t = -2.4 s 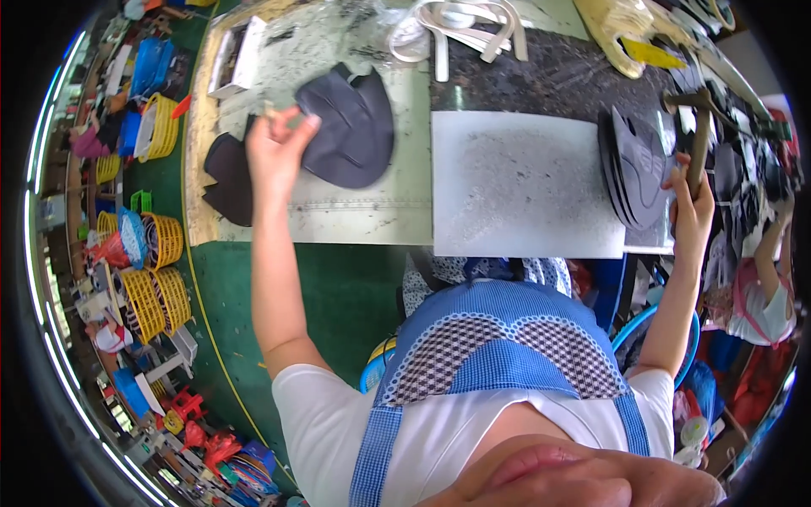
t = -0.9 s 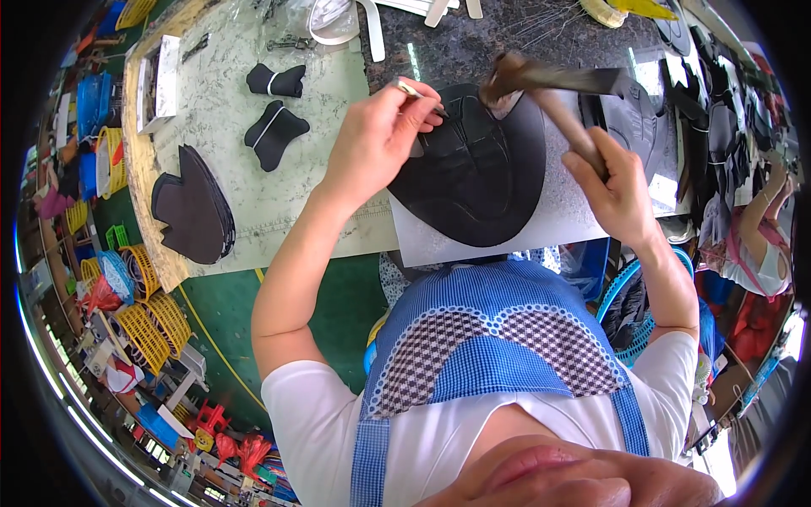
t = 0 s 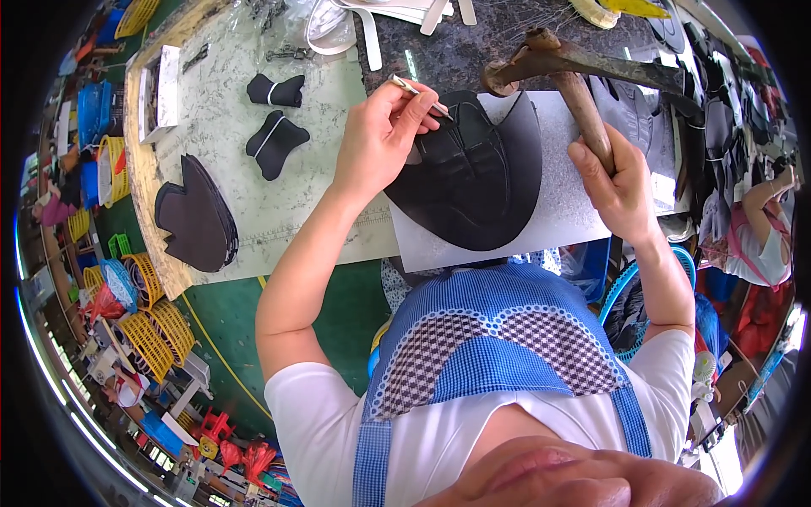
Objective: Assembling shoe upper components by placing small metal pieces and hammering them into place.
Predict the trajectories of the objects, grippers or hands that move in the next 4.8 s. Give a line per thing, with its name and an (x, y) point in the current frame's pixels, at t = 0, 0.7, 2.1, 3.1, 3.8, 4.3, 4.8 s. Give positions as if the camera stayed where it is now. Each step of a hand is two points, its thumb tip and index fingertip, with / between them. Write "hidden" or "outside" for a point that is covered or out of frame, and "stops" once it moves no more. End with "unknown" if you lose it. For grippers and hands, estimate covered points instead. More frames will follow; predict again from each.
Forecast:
wooden-handled hammer: (570, 86) (577, 66) (518, 83) (469, 31) stops
slim metal punch: (421, 96) (406, 92) (414, 97) (594, 59) (515, 43) (443, 39) (504, 68)
stack of black shoe uppers: (634, 117) (634, 117) (634, 117) (634, 117) (694, 165) (661, 113) (523, 152)
left hand: (433, 95)/(433, 99) (417, 89)/(420, 96) (428, 102)/(419, 109) (589, 97)/(558, 58) (637, 166)/(632, 123) (470, 62)/(449, 69) (459, 174)/(486, 94)
right hand: (572, 148)/(582, 156) (571, 142)/(577, 145) (539, 137)/(562, 132) (666, 174)/(654, 175) (668, 175)/(675, 133) (667, 168)/(677, 135) (584, 175)/(587, 132)

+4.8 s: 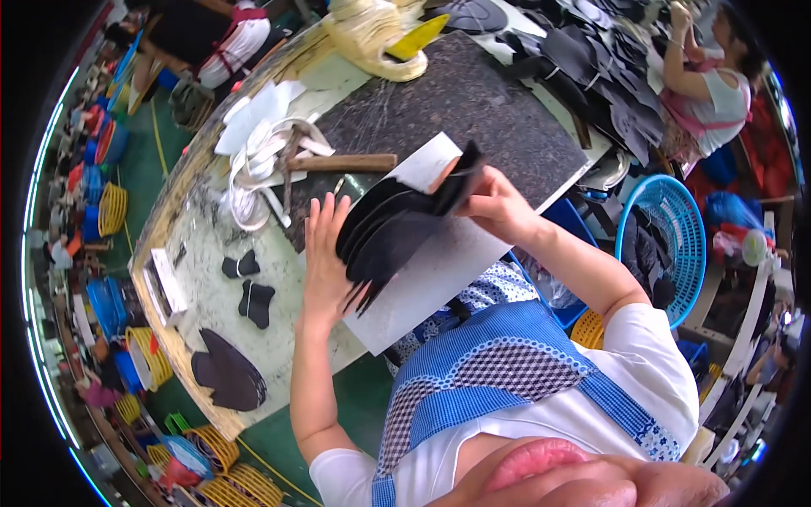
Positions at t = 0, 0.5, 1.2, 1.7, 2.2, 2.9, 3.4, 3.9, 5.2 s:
stack of black shoe uppers: (399, 228) (318, 200) (302, 239) (354, 147) (326, 227) (267, 217) (366, 149) outside (453, 31)
white rubber band: hidden hidden hidden hidden hidden (296, 187) (394, 158) outside hidden
left hand: (381, 268)/(354, 205) (304, 243)/(287, 211) (289, 275)/(273, 242) (326, 190)/(323, 155) (300, 268)/(308, 233) (276, 235)/(261, 221) (353, 188)/(328, 158) (287, 246)/(282, 233) (263, 381)/(259, 385)
right hand: (461, 209)/(440, 176) (426, 193)/(405, 170) (419, 6)/(418, 16) (369, 130)/(337, 97) (380, 187)/(377, 193) (381, 281)/(338, 240) (435, 154)/(423, 107) outside (469, 86)/(473, 81)

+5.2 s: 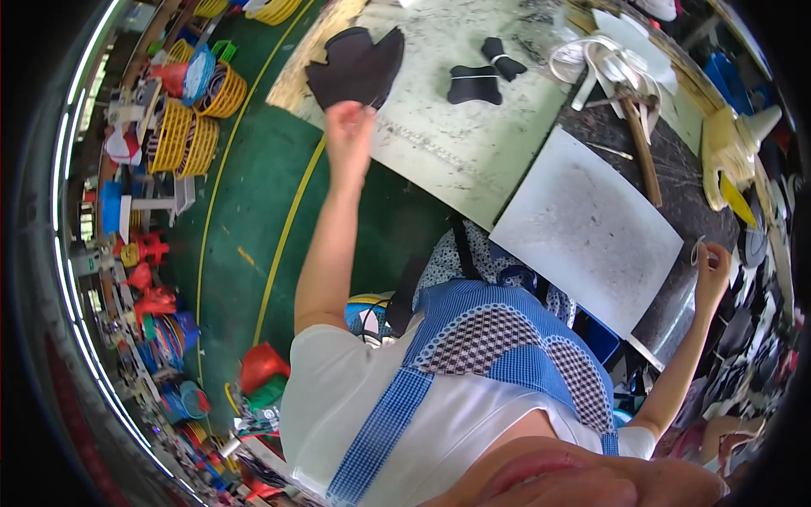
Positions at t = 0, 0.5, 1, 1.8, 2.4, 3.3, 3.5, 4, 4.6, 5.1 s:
wooden-handled hammer: (637, 133) (637, 133) (637, 133) (637, 133) (637, 133) (700, 172) (702, 213) (643, 238) (650, 218) (682, 220)
slim metal punch: (610, 150) (607, 145) (641, 135) (520, 155) (419, 181) (544, 108) (584, 150) (583, 154) (587, 152) (591, 151)
stack of dark shoe uppers: (356, 70) (349, 71) (332, 60) (502, 114) stops
left hand: (373, 111)/(360, 107) (341, 87)/(328, 85) (347, 88)/(314, 71) (545, 201)/(585, 181) (436, 180)/(415, 176) (555, 125)/(544, 135) (591, 147)/(593, 159) (593, 158)/(588, 162) (603, 182)/(597, 173) (601, 158)/(596, 160)
right hand: (707, 247)/(710, 249) (631, 167)/(635, 155) (639, 142)/(642, 133) (585, 201)/(583, 194) (595, 230)/(604, 183) (688, 177)/(707, 164) (679, 252)/(668, 255) (630, 285)/(633, 276) (634, 260)/(646, 256) (658, 263)/(655, 273)

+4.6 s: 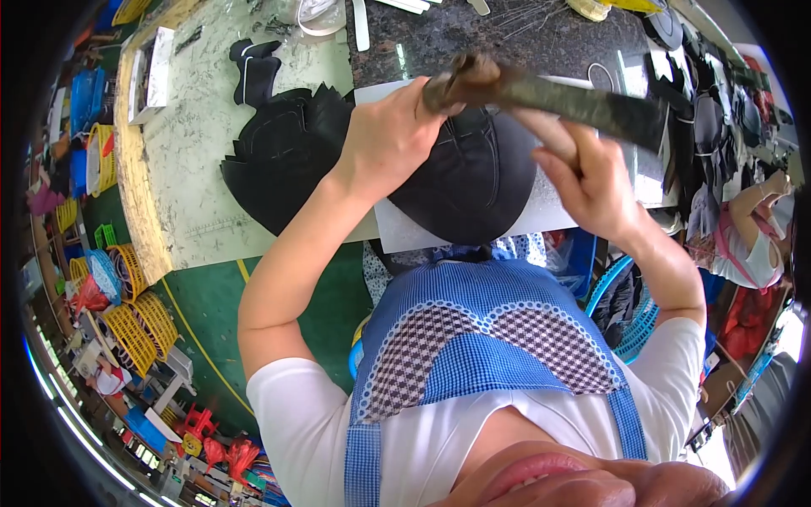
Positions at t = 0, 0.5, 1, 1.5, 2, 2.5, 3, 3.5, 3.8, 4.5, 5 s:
wooden-handled hammer: (526, 108) (569, 76) (585, 46) (656, 63) (578, 55) (519, 34) outside outside (608, 9) (529, 108) (524, 90)
slim metal punch: (410, 81) (413, 76) (398, 70) (416, 76) (409, 70) (378, 59) (367, 242) (211, 218) (472, 205) (400, 88) (404, 82)
black shoe upper: (466, 171) (466, 171) (466, 171) (466, 171) (466, 171) (466, 171) (439, 114) (439, 34) stops
black shoe upper: hidden hidden hidden hidden hidden hidden hidden (292, 153) (447, 154) (453, 162) (453, 162)
left hand: (448, 101)/(435, 97) (426, 78)/(425, 81) (410, 66)/(411, 74) (431, 84)/(423, 82) (422, 67)/(420, 72) (429, 91)/(414, 90) (398, 230)/(360, 223) (276, 209)/(255, 234) (469, 217)/(455, 210) (411, 85)/(416, 90) (447, 103)/(438, 92)
right hand: (544, 157)/(556, 140) (575, 138)/(579, 143) (575, 117)/(575, 120) (581, 130)/(578, 126) (576, 122)/(575, 131) (524, 108)/(543, 113) (481, 60)/(506, 55) (539, 10)/(555, 27) (598, 76)/(604, 99) (555, 158)/(571, 161) (553, 144)/(570, 142)

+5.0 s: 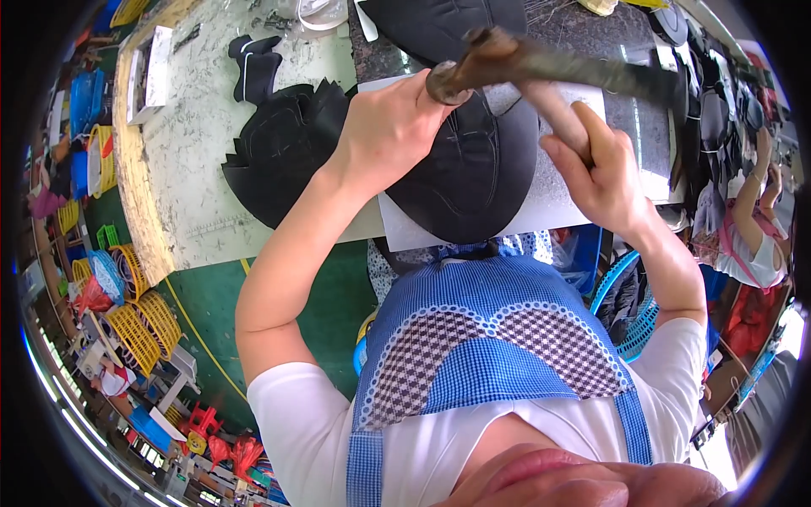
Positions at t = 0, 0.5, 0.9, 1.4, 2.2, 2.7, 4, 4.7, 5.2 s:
wooden-handled hammer: (536, 86) (565, 75) (558, 83) (534, 71) (540, 55) (639, 55) outside (545, 73) (487, 92)
slim metal punch: (409, 77) (413, 72) (418, 74) (420, 57) (411, 62) (428, 69) (258, 151) (317, 108) (364, 81)
black shoe upper: hidden hidden hidden hidden hidden hidden hidden (394, 112) (422, 154)
left hand: (454, 99)/(445, 88) (427, 65)/(428, 76) (433, 72)/(433, 79) (442, 79)/(429, 81) (438, 75)/(426, 75) (446, 77)/(433, 77) (287, 160)/(303, 161) (395, 211)/(372, 225) (364, 75)/(375, 85)
right hand: (564, 142)/(580, 140) (571, 138)/(580, 147) (569, 146)/(584, 157) (548, 142)/(566, 144) (547, 120)/(560, 124) (591, 123)/(591, 133) (513, 41)/(529, 58) (542, 128)/(535, 130) (530, 152)/(535, 147)

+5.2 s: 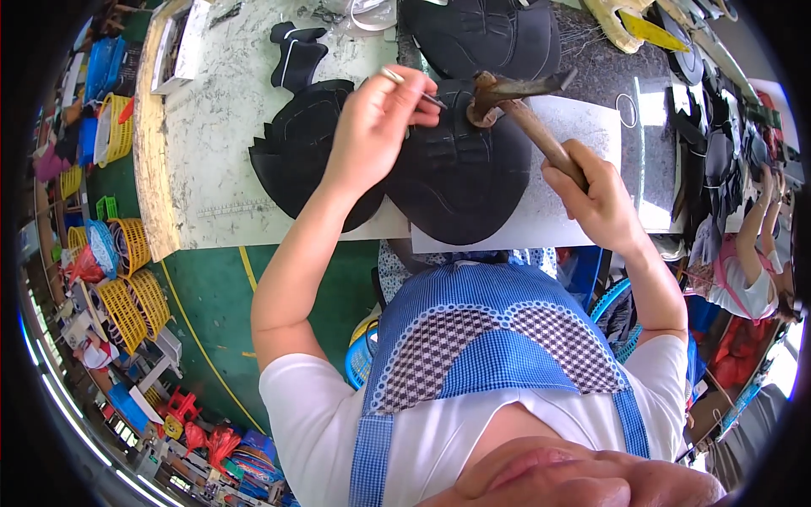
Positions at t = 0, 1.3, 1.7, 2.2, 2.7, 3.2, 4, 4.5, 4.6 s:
wooden-handled hammer: (522, 115) (576, 65) (540, 82) (575, 51) (573, 57) (541, 100) outside (607, 26) (616, 34)
slim metal punch: (413, 87) (421, 81) (440, 88) (415, 75) (416, 71) (381, 129) (336, 219) (248, 180) (238, 252)
black shoe upper: (459, 165) (459, 165) (459, 165) (459, 165) (459, 165) (459, 165) (480, 37) stops
black shoe upper: hidden hidden hidden hidden hidden hidden (326, 151) (336, 143) (304, 115)
left hand: (416, 82)/(421, 93) (435, 82)/(437, 87) (450, 96)/(443, 90) (430, 75)/(428, 83) (427, 67)/(428, 77) (456, 95)/(447, 90) (356, 225)/(325, 218) (315, 189)/(275, 211) (333, 197)/(300, 230)
right hand: (555, 175)/(559, 172) (579, 136)/(582, 143) (553, 148)/(565, 144) (576, 130)/(580, 138) (568, 132)/(577, 141) (552, 153)/(566, 142) (528, 15)/(544, 11) (596, 92)/(593, 86) (598, 101)/(598, 103)

